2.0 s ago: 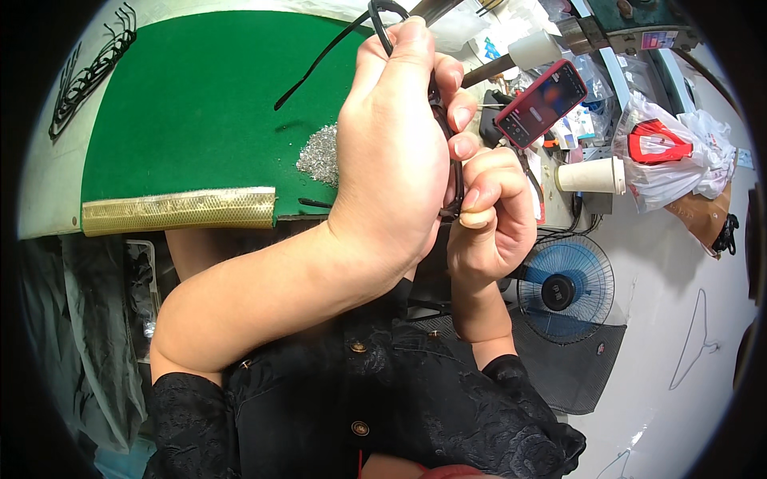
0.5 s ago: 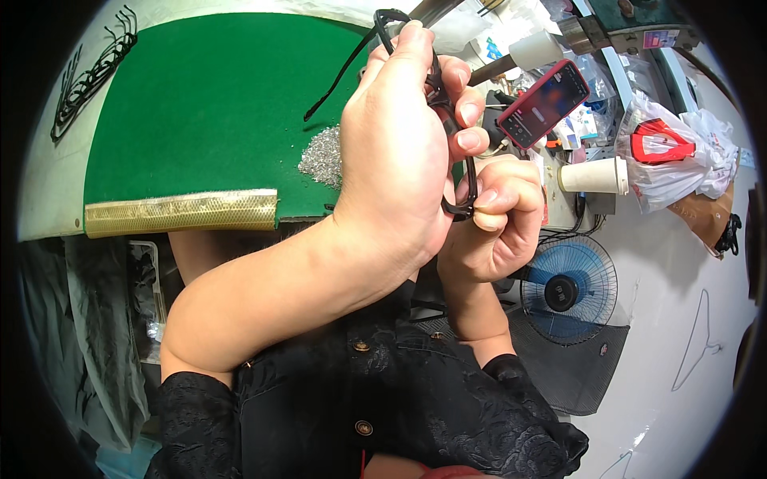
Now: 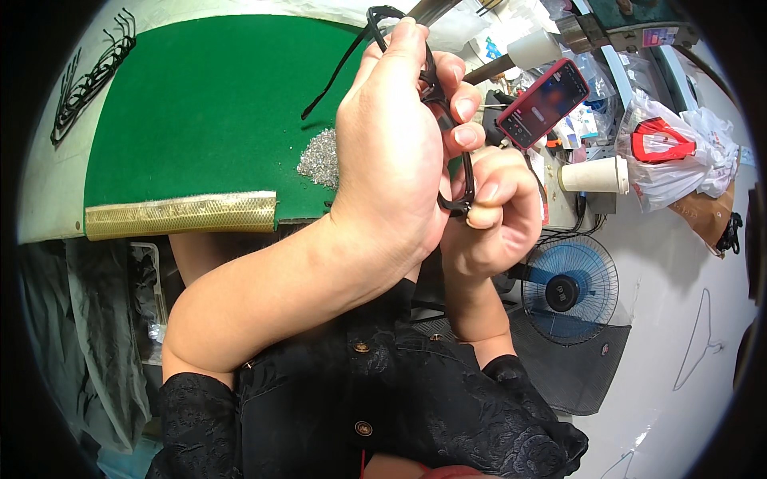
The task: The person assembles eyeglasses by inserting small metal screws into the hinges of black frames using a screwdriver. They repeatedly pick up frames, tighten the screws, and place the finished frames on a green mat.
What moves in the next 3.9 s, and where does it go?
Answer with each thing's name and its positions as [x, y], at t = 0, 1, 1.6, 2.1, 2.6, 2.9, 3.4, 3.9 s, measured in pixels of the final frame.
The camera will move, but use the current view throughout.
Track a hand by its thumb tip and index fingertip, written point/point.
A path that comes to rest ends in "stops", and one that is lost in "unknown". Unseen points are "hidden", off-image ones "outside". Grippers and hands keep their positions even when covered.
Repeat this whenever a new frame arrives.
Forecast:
black eyeglass frame: [434, 91] outside [366, 49] [305, 106] outside outside outside [460, 44]
left hand: [410, 30]/[445, 46] outside outside/[407, 11] [330, 23]/[358, 56] [111, 123]/[206, 82] outside outside [490, 17]/[498, 30]
right hand: [476, 204]/[477, 196] [498, 82]/[482, 96] [446, 69]/[470, 30] [372, 52]/[356, 49] [427, 18]/[418, 6] [382, 32]/[396, 23] [364, 73]/[428, 33] [486, 154]/[503, 152]

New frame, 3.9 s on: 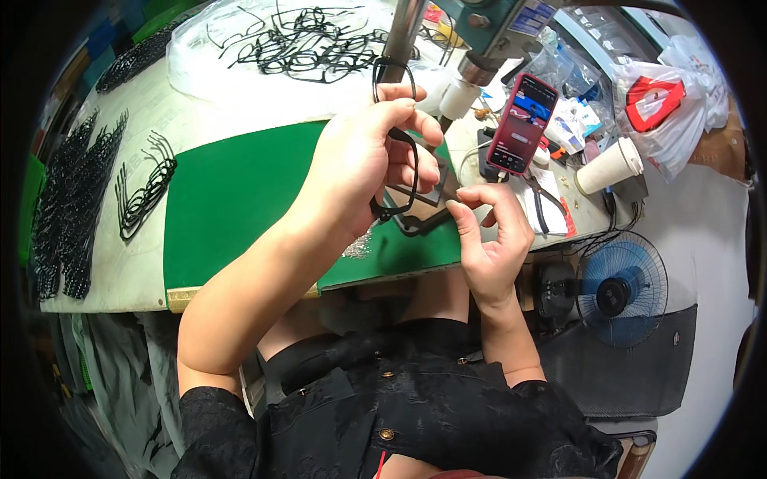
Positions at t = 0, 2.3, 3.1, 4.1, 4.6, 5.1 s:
black eyeglass frame: [395, 129] [433, 133] [299, 203] [387, 271] [415, 267] [415, 246]
left hand: [403, 100]/[424, 98] [447, 140]/[453, 126] [313, 207]/[317, 162] [394, 285]/[407, 235] [414, 293]/[425, 250] [430, 245]/[440, 226]
right hand: [456, 203]/[469, 196] [671, 70]/[656, 37] [389, 252]/[387, 246] [425, 207]/[432, 207] [431, 206]/[436, 205] [453, 177]/[457, 161]

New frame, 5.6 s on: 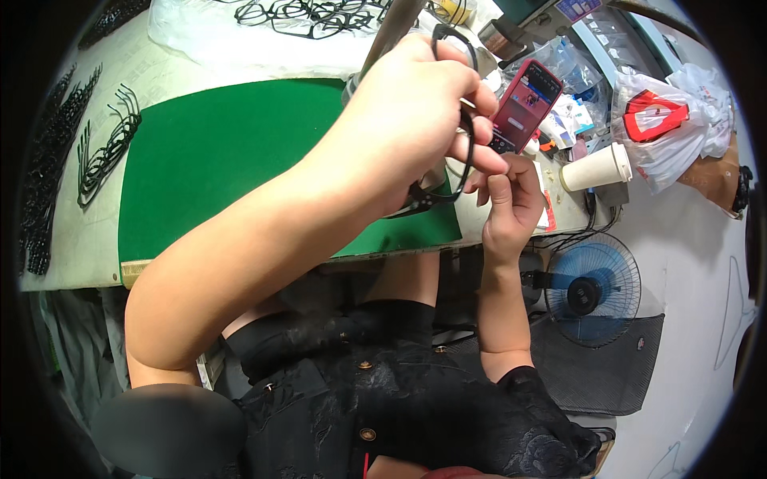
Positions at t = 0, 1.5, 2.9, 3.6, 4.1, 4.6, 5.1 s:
black eyeglass frame: [463, 114] [487, 107] [74, 234] [111, 157] hidden hidden hidden
nested stack of black eyeglass frames: [108, 150] [108, 150] [108, 150] [119, 131] hidden hidden hidden
metal press lever: hidden [668, 90] [670, 44] stops
left hand: [479, 78]/[479, 85] [508, 105]/[495, 102] [63, 229]/[62, 212] [108, 177]/[117, 138] [67, 85]/[77, 67] [215, 5]/outside [396, 36]/[409, 29]
right hand: [492, 172]/[489, 169] [723, 171]/[696, 178] [384, 235]/[378, 223] [364, 223]/[362, 218] [392, 239]/[396, 232] [373, 235]/[371, 226] [357, 250]/[354, 238]

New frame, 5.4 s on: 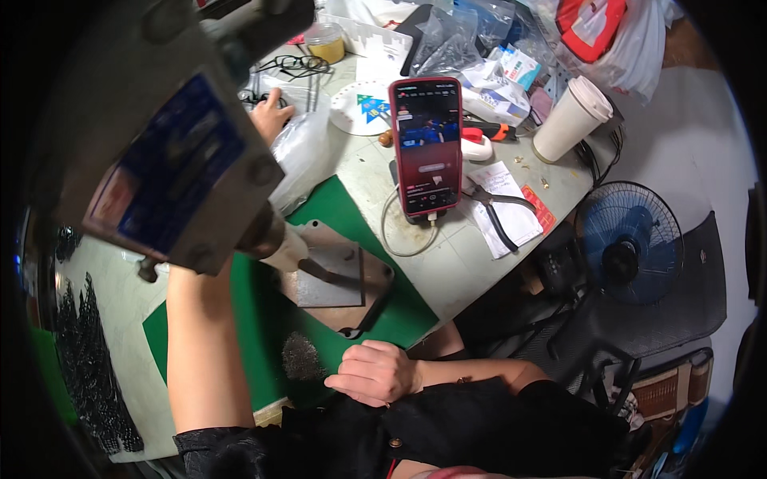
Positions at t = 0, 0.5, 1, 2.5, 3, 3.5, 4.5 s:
tangled bunch of black eyeglass frames: [282, 74] [134, 157] [163, 282] [153, 293] stops
small bunch of black eyeglass frames: [173, 123] [173, 123] [173, 123] [137, 277] [157, 257] [149, 190] [134, 291]
black eyeglass frame: hidden hidden hidden hidden [177, 404] [177, 404] [165, 368]
left hand: [280, 118]/[289, 111] [112, 83]/[125, 62] [133, 332]/[125, 319] [110, 302]/[105, 276] [155, 298]/[146, 271] [181, 190]/[167, 177] [158, 401]/[157, 389]
right hand: [344, 384]/[331, 377] [350, 381]/[334, 377] [339, 363]/[333, 363] [342, 375]/[332, 372] [336, 368]/[329, 367] [333, 365]/[326, 363] [357, 350]/[348, 351]

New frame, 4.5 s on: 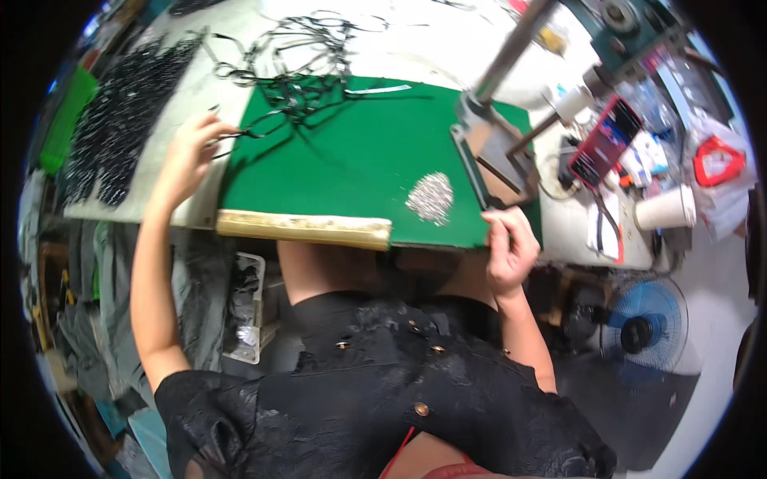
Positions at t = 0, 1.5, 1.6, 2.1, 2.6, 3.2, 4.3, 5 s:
black eyeglass frame: [246, 132] [321, 178] [325, 178] [349, 171] [348, 172] [341, 172] [362, 170] [373, 178]
left hand: [213, 149]/[229, 135] [334, 185]/[339, 140] [338, 185]/[342, 142] [355, 169]/[374, 141] [363, 169]/[381, 142] [359, 169]/[378, 144] [365, 170]/[385, 145] [366, 177]/[392, 149]
right hand: [492, 222]/[486, 217] [460, 174]/[448, 158] [463, 195]/[451, 176] [470, 250]/[465, 226] [585, 188]/[588, 180] [611, 167]/[594, 158] [477, 235]/[479, 223] [468, 234]/[471, 227]

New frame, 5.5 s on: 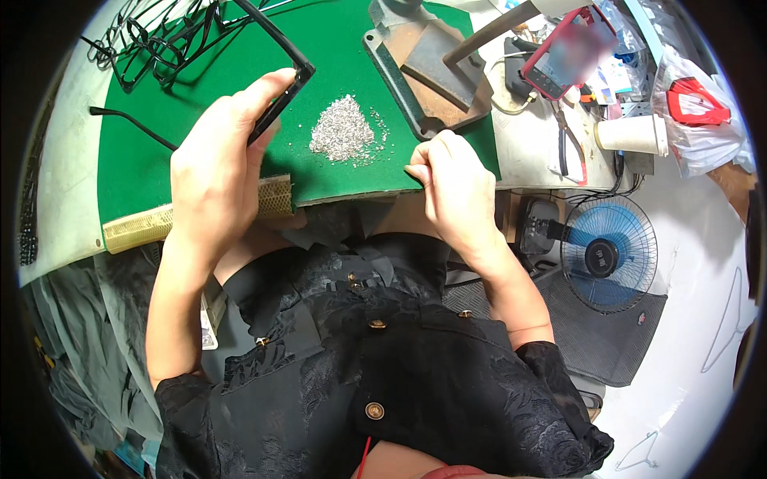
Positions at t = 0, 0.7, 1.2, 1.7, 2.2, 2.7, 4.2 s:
black eyeglass frame: [266, 117] [443, 220] [450, 228] [447, 227] [446, 223] [345, 148] [461, 205]
left hand: [269, 122]/[287, 68] [465, 258]/[474, 169] [459, 266]/[474, 185] [460, 265]/[476, 181] [461, 260]/[476, 177] [384, 171]/[389, 93] [495, 222]/[500, 159]
right hand: [412, 168]/[423, 164] [532, 139]/[499, 128] [498, 148]/[499, 138] [498, 152]/[503, 146] [498, 152]/[504, 141] [438, 156]/[438, 151] [534, 121]/[523, 115]

